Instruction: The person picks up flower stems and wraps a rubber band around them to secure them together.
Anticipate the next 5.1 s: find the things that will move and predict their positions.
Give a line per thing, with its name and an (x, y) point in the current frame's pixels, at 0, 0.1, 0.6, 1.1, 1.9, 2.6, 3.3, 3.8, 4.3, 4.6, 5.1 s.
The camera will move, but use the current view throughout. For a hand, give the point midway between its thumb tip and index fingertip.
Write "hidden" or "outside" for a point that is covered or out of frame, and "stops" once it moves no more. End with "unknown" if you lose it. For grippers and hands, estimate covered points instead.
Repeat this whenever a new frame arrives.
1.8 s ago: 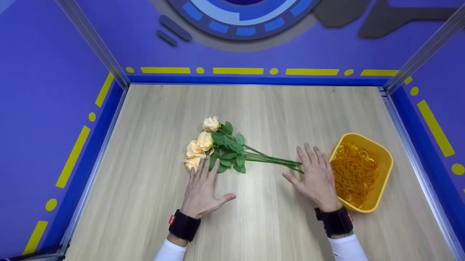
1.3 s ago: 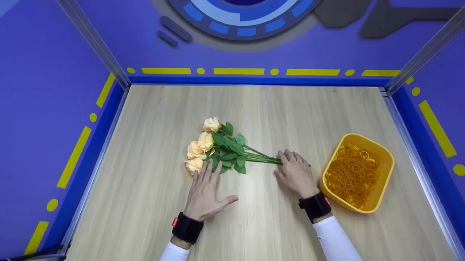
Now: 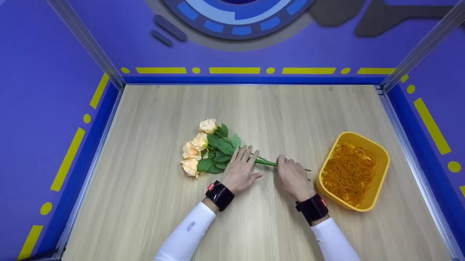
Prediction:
bunch of peach roses: (232, 154) (232, 154) (230, 158) (226, 155) (233, 136) (233, 135) (218, 136) (213, 138) (206, 140) (200, 141) (200, 141)
left hand: (262, 165) (263, 164) (263, 169) (259, 169) (259, 163) (249, 149) (234, 145) (231, 147) (223, 150) (217, 150) (217, 150)
right hand: (285, 169) (285, 169) (278, 172) (277, 176) (272, 181) (265, 184) (260, 185) (263, 185) (262, 182) (291, 172) (335, 160)

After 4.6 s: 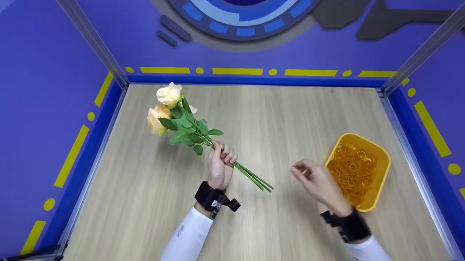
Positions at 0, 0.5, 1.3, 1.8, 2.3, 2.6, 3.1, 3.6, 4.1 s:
bunch of peach roses: (204, 139) (204, 139) (206, 139) (205, 140) (206, 140) (206, 140) (205, 135) (207, 130) (207, 130)
orange rubber band: hidden hidden hidden hidden hidden hidden (336, 142) (305, 167) (285, 178)
left hand: (221, 149) (220, 148) (221, 149) (221, 148) (221, 148) (221, 148) (221, 144) (223, 140) (223, 139)
right hand: (293, 172) (336, 160) (338, 166) (337, 166) (348, 155) (357, 146) (347, 141) (309, 162) (288, 174)

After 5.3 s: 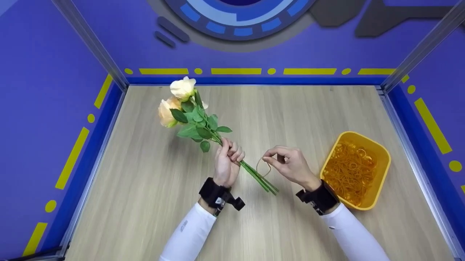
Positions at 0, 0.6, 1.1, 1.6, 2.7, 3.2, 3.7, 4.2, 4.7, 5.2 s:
bunch of peach roses: (213, 135) (215, 137) (220, 139) (224, 139) (217, 138) (212, 135) (207, 135) (205, 135) (203, 139) (202, 141)
orange rubber band: (263, 167) (258, 162) (257, 159) (256, 155) (258, 158) (249, 159) (245, 165) (244, 169) (245, 173) (253, 166)
left hand: (229, 144) (231, 147) (234, 149) (238, 153) (235, 149) (232, 144) (229, 145) (226, 146) (226, 148) (229, 154)
right hand: (266, 161) (263, 152) (260, 147) (259, 143) (265, 148) (255, 164) (244, 178) (243, 187) (250, 186) (262, 166)

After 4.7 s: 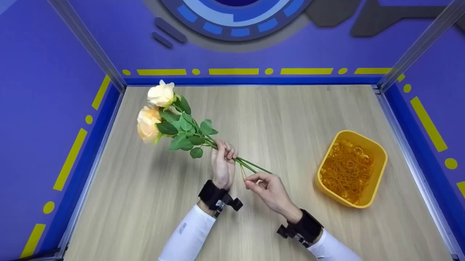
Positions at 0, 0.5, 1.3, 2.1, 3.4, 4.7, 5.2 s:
bunch of peach roses: (201, 138) (200, 141) (198, 150) (199, 150) (192, 148) (193, 148) (196, 150)
orange rubber band: (243, 173) (251, 166) (257, 161) (256, 162) (248, 170) (252, 168) (258, 163)
right hand: (248, 185) (260, 166) (265, 153) (261, 150) (250, 181) (262, 174) (267, 158)

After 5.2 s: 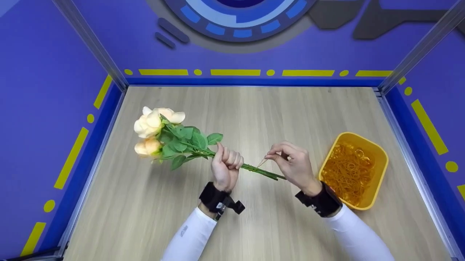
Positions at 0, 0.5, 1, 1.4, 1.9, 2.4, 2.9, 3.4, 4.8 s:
bunch of peach roses: (198, 150) (201, 149) (202, 148) (194, 149) (185, 151) (186, 148) (186, 148) (181, 150) (189, 154)
orange rubber band: (260, 164) (261, 162) (260, 163) (250, 166) (250, 168) (260, 171) (261, 169) (261, 169) (255, 166)
left hand: (223, 155) (225, 156) (225, 154) (217, 153) (207, 153) (205, 151) (206, 151) (205, 152) (215, 156)
right hand: (269, 159) (268, 151) (264, 153) (258, 168) (259, 177) (272, 180) (276, 176) (276, 176) (268, 171)

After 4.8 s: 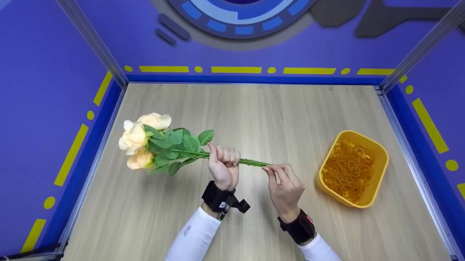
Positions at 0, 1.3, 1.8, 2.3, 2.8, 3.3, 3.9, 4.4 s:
bunch of peach roses: (190, 152) (203, 149) (217, 135) (235, 126) (236, 126) (235, 130) (238, 140) (236, 145)
orange rubber band: (256, 164) (254, 170) (258, 168) (259, 169) (256, 175) (240, 176) (235, 184) (233, 188)
left hand: (216, 154) (225, 155) (245, 145) (247, 148) (249, 149) (241, 149) (240, 158) (240, 164)
right hand: (269, 169) (265, 180) (268, 182) (265, 182) (261, 178) (279, 160) (288, 160) (284, 162)

